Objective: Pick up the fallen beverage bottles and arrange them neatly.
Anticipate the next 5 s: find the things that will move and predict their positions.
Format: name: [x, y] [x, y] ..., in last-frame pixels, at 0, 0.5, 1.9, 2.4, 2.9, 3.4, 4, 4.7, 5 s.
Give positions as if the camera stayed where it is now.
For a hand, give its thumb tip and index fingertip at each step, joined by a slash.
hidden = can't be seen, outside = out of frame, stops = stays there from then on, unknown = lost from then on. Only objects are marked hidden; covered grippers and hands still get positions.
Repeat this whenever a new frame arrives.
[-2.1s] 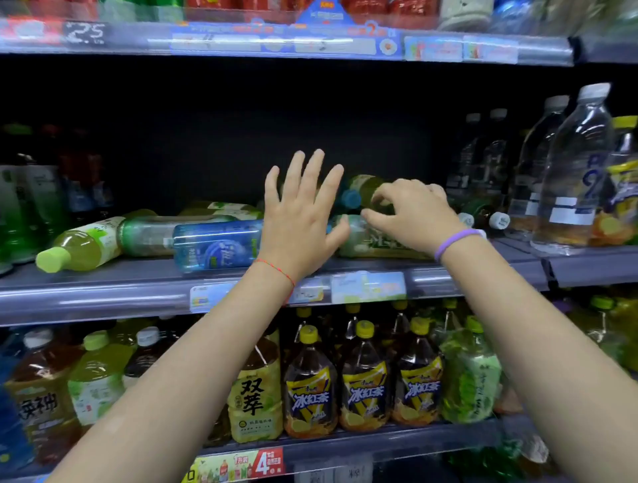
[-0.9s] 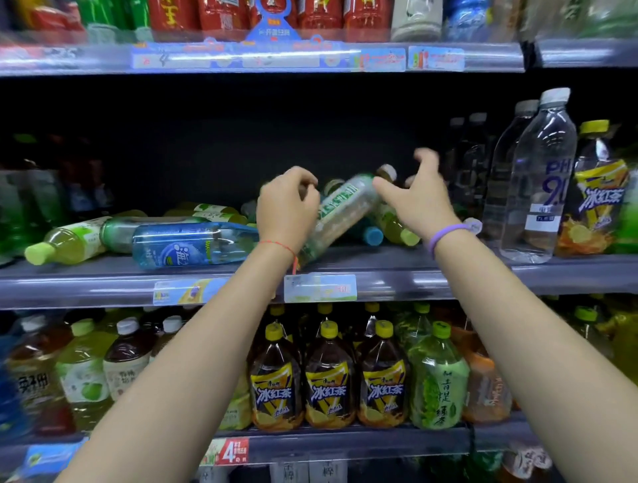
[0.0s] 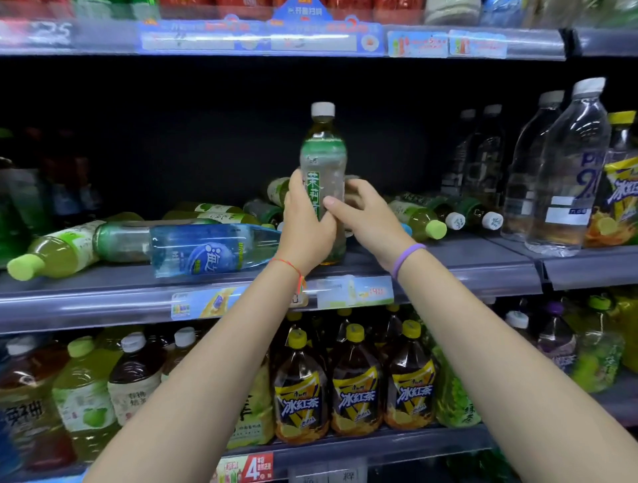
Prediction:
green plum drink bottle: [279, 190] [279, 190] [366, 175] [371, 164] [397, 165] [430, 167] stops
blue beverage bottle: hidden hidden [405, 181] [405, 183] [393, 186] [376, 179] [364, 184] stops
green plum drink bottle: [417, 218] [417, 218] [417, 218] [417, 218] [417, 218] [421, 218] [478, 171] [511, 140] [511, 140]
left hand: [336, 208]/[314, 175] [369, 207]/[379, 188] [377, 141]/[353, 138] [376, 123]/[361, 113] [399, 119]/[374, 133] [390, 176]/[380, 134] [450, 204]/[419, 187] [442, 212]/[435, 202] [442, 215]/[440, 202]
right hand: [324, 198]/[331, 186] [386, 215]/[400, 215] [407, 144]/[416, 141] [401, 161]/[398, 141] [395, 202]/[394, 171] [428, 228]/[432, 191] [452, 133]/[459, 131] [452, 210]/[454, 190] [462, 215]/[459, 201]

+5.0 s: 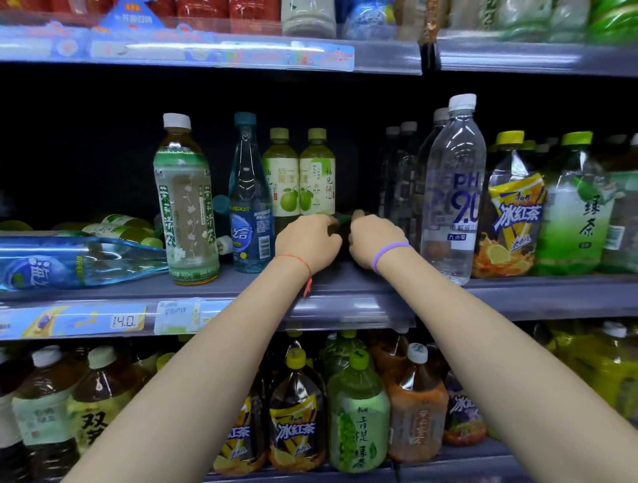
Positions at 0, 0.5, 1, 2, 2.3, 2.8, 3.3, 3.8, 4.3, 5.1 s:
white-capped jasmine tea bottle: [185, 202] [185, 202] [185, 202] [185, 202] [185, 202] [185, 202] [185, 202] [185, 202] [161, 197] [140, 201]
blue beverage bottle: [249, 199] [249, 199] [249, 199] [249, 199] [249, 199] [262, 194] [309, 198] stops
white-capped jasmine tea bottle: [344, 224] [351, 194] [320, 189] [320, 192] [326, 196] [330, 195] [358, 193] stops
white-capped jasmine tea bottle: [384, 236] [384, 236] [357, 227] [353, 196] [356, 186] [329, 162] [329, 162] hidden hidden hidden
white-capped jasmine tea bottle: hidden hidden hidden hidden hidden hidden [242, 239] [251, 238] [260, 238] [265, 200]
left hand: [333, 235]/[339, 221] [373, 221]/[340, 206] [341, 218]/[295, 194] [328, 235]/[303, 225] [308, 221]/[303, 199] [283, 222]/[241, 203] [325, 229]/[298, 228] [264, 215]/[249, 173] [189, 218]/[111, 162] [241, 250]/[246, 232]
right hand: [361, 235]/[362, 221] [351, 120]/[366, 138] [372, 245]/[376, 226] [337, 216]/[382, 197] [369, 223]/[385, 203] [317, 222]/[352, 218] [338, 225]/[371, 214] [301, 212]/[297, 207] [248, 257]/[245, 248] [256, 131]/[277, 122]

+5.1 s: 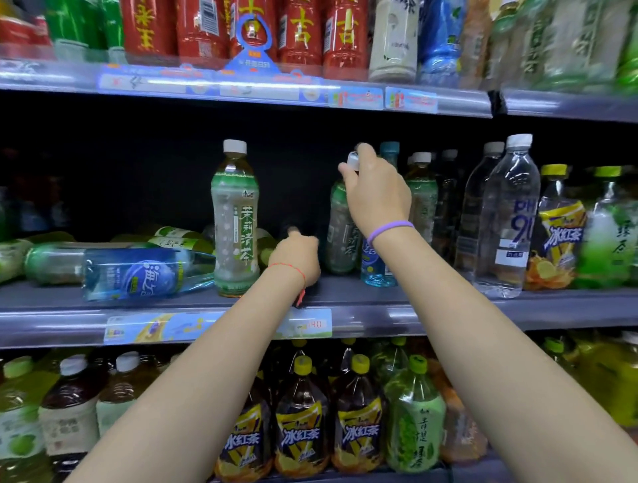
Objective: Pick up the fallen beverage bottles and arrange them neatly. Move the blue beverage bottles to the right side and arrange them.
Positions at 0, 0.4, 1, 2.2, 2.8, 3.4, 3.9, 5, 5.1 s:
white-capped jasmine tea bottle: [235, 220] [235, 220] [235, 220] [234, 209] [230, 214] [251, 216] [290, 183] stops
white-capped jasmine tea bottle: [345, 219] [348, 221] [353, 221] [358, 215] stops
blue beverage bottle: [294, 237] [312, 234] [317, 225] [330, 188] stops
blue beverage bottle: hidden hidden hidden hidden [285, 242] [303, 229] [303, 222] [307, 216] [307, 216]
green plum drink bottle: hidden hidden hidden hidden hidden hidden [249, 240] [252, 217] [253, 214]
left hand: [309, 263]/[309, 246] [319, 247]/[319, 234] [319, 141]/[301, 129] [263, 232]/[220, 186] [254, 243]/[215, 222] [268, 225]/[242, 234] [276, 257]/[294, 250] [215, 265]/[223, 256] [217, 266]/[225, 254]
right hand: [347, 160]/[361, 151] [348, 167]/[362, 148] [359, 148]/[372, 144] [293, 257]/[293, 249] [294, 245]/[291, 234] [289, 154]/[316, 138] [279, 237]/[327, 198] [254, 211]/[251, 196] [246, 180]/[252, 169]

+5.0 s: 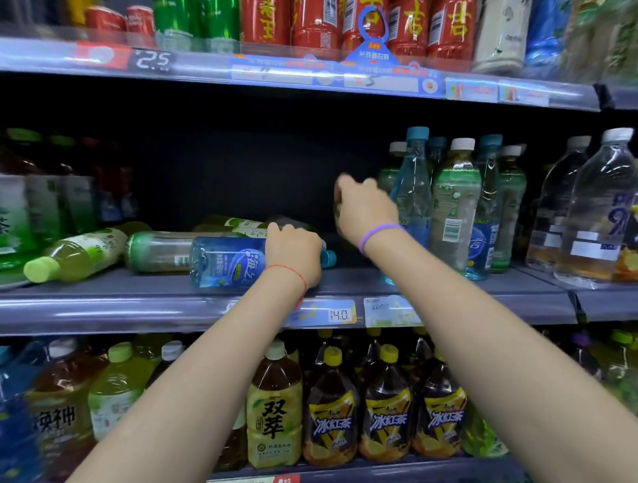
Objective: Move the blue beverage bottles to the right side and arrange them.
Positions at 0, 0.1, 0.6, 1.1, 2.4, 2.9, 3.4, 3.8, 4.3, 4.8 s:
blue beverage bottle: [249, 261] [251, 262] [293, 217] [326, 213] [365, 209] stops
green plum drink bottle: [344, 209] [351, 205] [348, 207] [350, 212] [350, 195] stops
white-capped jasmine tea bottle: [169, 252] [169, 252] [169, 252] [169, 252] [186, 252] [163, 255] [185, 212] [171, 199] [151, 202] [151, 202]
green plum drink bottle: [247, 228] [247, 228] [247, 228] [247, 228] [277, 246] [254, 225] [274, 205] [244, 204] [185, 187] [185, 187]
green plum drink bottle: hidden hidden hidden hidden hidden hidden hidden [218, 232] [218, 232] [236, 229]
left hand: [309, 256]/[312, 247] [311, 256]/[313, 245] [296, 155]/[290, 150] [342, 180]/[328, 195] [263, 232]/[255, 230] [258, 265]/[248, 251] [237, 211]/[221, 196] [196, 191]/[157, 164] [243, 214]/[256, 208] [265, 250]/[273, 234]
right hand: [352, 203]/[345, 189] [353, 171]/[354, 161] [378, 173]/[349, 148] [360, 185]/[343, 163] [297, 252]/[297, 240] [270, 216]/[283, 227] [273, 135]/[285, 142] [227, 239]/[252, 241] [284, 236]/[294, 223] [308, 254]/[314, 229]

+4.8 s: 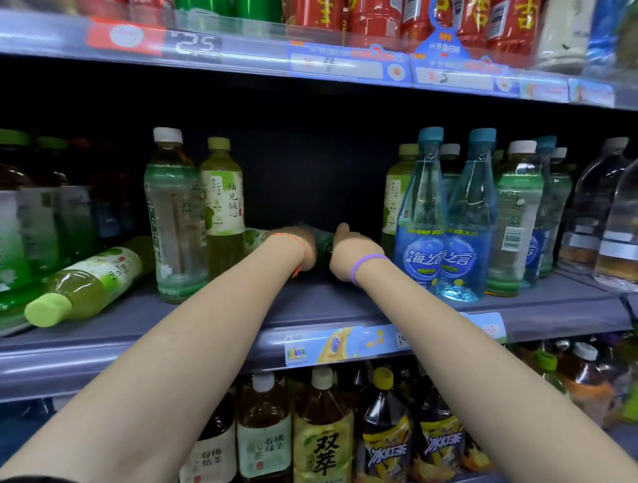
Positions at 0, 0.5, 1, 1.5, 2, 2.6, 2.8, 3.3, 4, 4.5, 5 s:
white-capped jasmine tea bottle: [176, 217] [176, 217] [176, 217] [176, 217] [176, 217] [225, 215] [241, 211] [241, 211] [241, 211] [241, 211] [247, 217]
green plum drink bottle: [259, 240] [283, 230] [319, 216] [318, 217] [310, 206] stops
white-capped jasmine tea bottle: [319, 242] [332, 233] [364, 225] [361, 220] [341, 213] stops
green plum drink bottle: [92, 281] [92, 281] [92, 281] [92, 281] [92, 281] [92, 281] [92, 281] [108, 257] [136, 216] [163, 216] [168, 211]
left hand: [297, 263]/[300, 244] [310, 247]/[313, 226] [335, 137]/[312, 139] [332, 188]/[303, 162] [250, 217]/[241, 181] [257, 247]/[225, 234] [227, 273]/[212, 243] [151, 294]/[166, 260] [151, 188]/[111, 134] [189, 247]/[159, 219] [187, 254]/[150, 231]
right hand: [345, 265]/[346, 237] [343, 222]/[354, 204] [358, 126]/[369, 146] [337, 253]/[377, 242] [330, 244]/[339, 230] [269, 265]/[277, 264] [249, 263]/[255, 275] [165, 275]/[164, 266] [119, 240]/[162, 208] [166, 258]/[195, 226] [222, 260]/[270, 242]

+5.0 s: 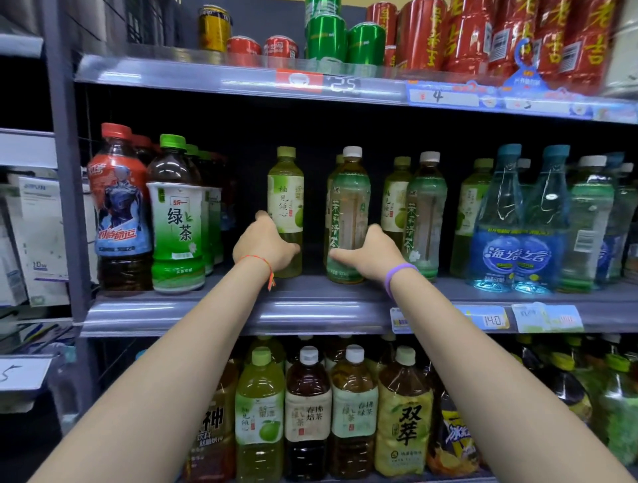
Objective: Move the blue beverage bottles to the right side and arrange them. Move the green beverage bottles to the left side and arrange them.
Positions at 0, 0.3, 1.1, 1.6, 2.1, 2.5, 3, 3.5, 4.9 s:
white-capped jasmine tea bottle: [349, 215] [374, 213] [385, 205] [385, 205] [385, 213] [421, 215] stops
green plum drink bottle: [334, 194] [334, 194] [328, 210] [284, 207] stops
green plum drink bottle: [397, 204] [397, 204] [397, 204] [397, 204] [397, 204] [397, 206] [397, 192] [395, 201] [287, 214]
white-capped jasmine tea bottle: [425, 215] [425, 215] [425, 215] [425, 215] [425, 216] [465, 192] stops
green plum drink bottle: [285, 209] [267, 209] [266, 208] [250, 214] stops
left hand: [298, 243]/[268, 224] [274, 244]/[250, 220] [286, 238]/[235, 195] [327, 218]/[318, 177] [398, 237]/[369, 230] [381, 221]/[370, 213] [408, 230]/[406, 227] [412, 241]/[404, 233] [420, 250]/[390, 227]
right hand: [330, 248]/[362, 237] [366, 252]/[390, 236] [303, 235]/[332, 230] [350, 209]/[340, 210] [433, 235]/[456, 208] [409, 228]/[447, 183] [411, 241]/[447, 195] [430, 252]/[442, 243] [452, 225]/[460, 204]

